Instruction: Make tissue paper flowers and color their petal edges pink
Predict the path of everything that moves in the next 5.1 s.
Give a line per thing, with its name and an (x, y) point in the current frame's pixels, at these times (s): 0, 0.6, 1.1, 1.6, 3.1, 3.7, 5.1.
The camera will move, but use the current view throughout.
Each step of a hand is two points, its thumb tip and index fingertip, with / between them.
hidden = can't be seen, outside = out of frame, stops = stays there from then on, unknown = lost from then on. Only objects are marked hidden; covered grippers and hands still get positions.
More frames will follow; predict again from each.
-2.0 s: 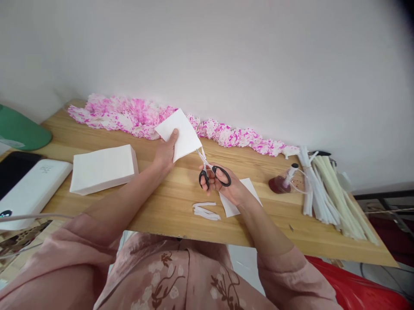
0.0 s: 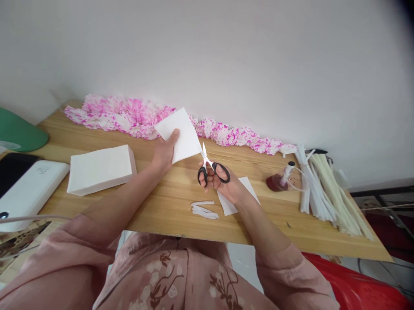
white folded tissue sheets: (179, 134) (181, 137) (181, 137) (182, 135) (187, 140) (187, 141) (189, 143)
left hand: (179, 127)/(176, 123) (183, 129)/(180, 126) (183, 130)/(180, 127) (187, 134)/(182, 124) (194, 138)/(189, 127) (194, 139)/(189, 128) (196, 141)/(193, 132)
right hand: (215, 165)/(200, 166) (213, 167)/(203, 170) (209, 167)/(203, 171) (208, 169)/(203, 171) (213, 166)/(207, 169) (216, 164)/(209, 168) (213, 165)/(210, 164)

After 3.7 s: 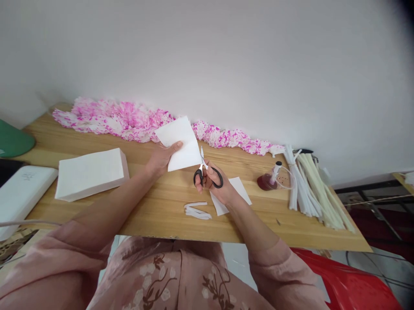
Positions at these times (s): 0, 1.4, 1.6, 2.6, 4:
left hand: (186, 141)/(181, 130) (187, 144)/(185, 134) (187, 143)/(184, 134) (188, 144)/(185, 136) (190, 147)/(190, 140)

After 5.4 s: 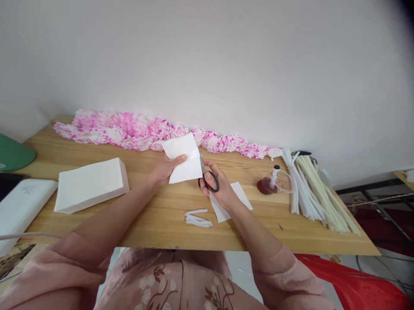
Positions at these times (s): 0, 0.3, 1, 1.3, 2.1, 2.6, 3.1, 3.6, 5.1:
white folded tissue sheets: (183, 158) (183, 157) (185, 159) (184, 159) (185, 161) (185, 162) (185, 162) (187, 164) (188, 167)
left hand: (190, 156)/(190, 152) (188, 154)/(189, 151) (190, 156)/(192, 154) (190, 156)/(191, 154) (191, 158)/(192, 156) (191, 158)/(194, 155) (191, 158)/(194, 156) (192, 161)/(195, 159) (193, 162)/(194, 161)

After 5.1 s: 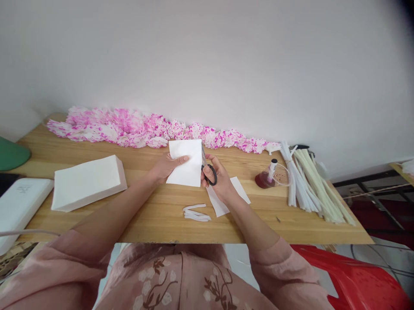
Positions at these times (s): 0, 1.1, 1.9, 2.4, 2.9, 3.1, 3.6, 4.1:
black-handled scissors: (207, 170) (208, 169) (207, 168) (208, 167) (208, 167) (223, 158) (231, 164) (228, 161)
white folded tissue sheets: (186, 163) hidden hidden hidden (187, 165) (185, 161) (183, 156) (182, 155)
right hand: (203, 165)/(202, 159) (205, 164)/(203, 158) (206, 163)/(203, 158) (207, 163)/(204, 157) (207, 163)/(205, 157) (215, 157)/(225, 154) (233, 166)/(230, 163) (227, 168)/(230, 164)

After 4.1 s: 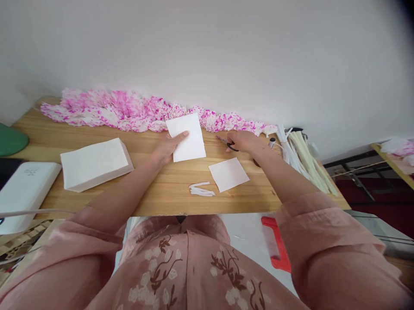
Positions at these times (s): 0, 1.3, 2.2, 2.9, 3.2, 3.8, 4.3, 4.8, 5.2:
white tissue square: (229, 174) (229, 174) (231, 177) (191, 141) (195, 138) (197, 138) (194, 138) stops
left hand: (191, 132)/(188, 130) (196, 134)/(191, 131) (185, 128)/(183, 128) (192, 131)/(195, 129) (191, 132)/(193, 131) (183, 122)/(195, 125) (194, 132)/(196, 130) (196, 134)/(196, 131) (193, 131)/(195, 131)
right hand: (228, 151)/(230, 147) (199, 136)/(197, 130) (218, 165)/(220, 168) (199, 126)/(202, 120) (204, 124)/(209, 118) (207, 123)/(212, 118) (205, 124)/(211, 119) stops

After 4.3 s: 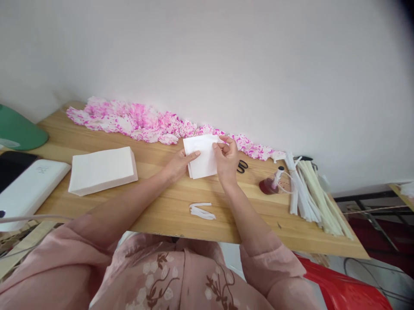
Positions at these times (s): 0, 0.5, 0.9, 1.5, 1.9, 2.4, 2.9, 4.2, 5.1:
white folded tissue sheets: (200, 156) (200, 156) (200, 156) (200, 150) (204, 159) (203, 166) stops
white tissue square: (202, 157) (201, 158) (201, 157) (200, 152) (207, 163) (207, 169) (209, 166) stops
left hand: (202, 151)/(204, 148) (204, 153)/(204, 149) (201, 149)/(203, 149) (194, 142)/(195, 136) (198, 156)/(196, 151) (200, 167)/(196, 155) (203, 164)/(197, 161) stops
right hand: (214, 144)/(220, 139) (213, 145)/(219, 140) (213, 145)/(218, 140) (208, 156)/(213, 159) (212, 160)/(212, 160) (211, 175)/(208, 162) (209, 172)/(208, 164) (209, 169)/(211, 168) (207, 169)/(207, 165)

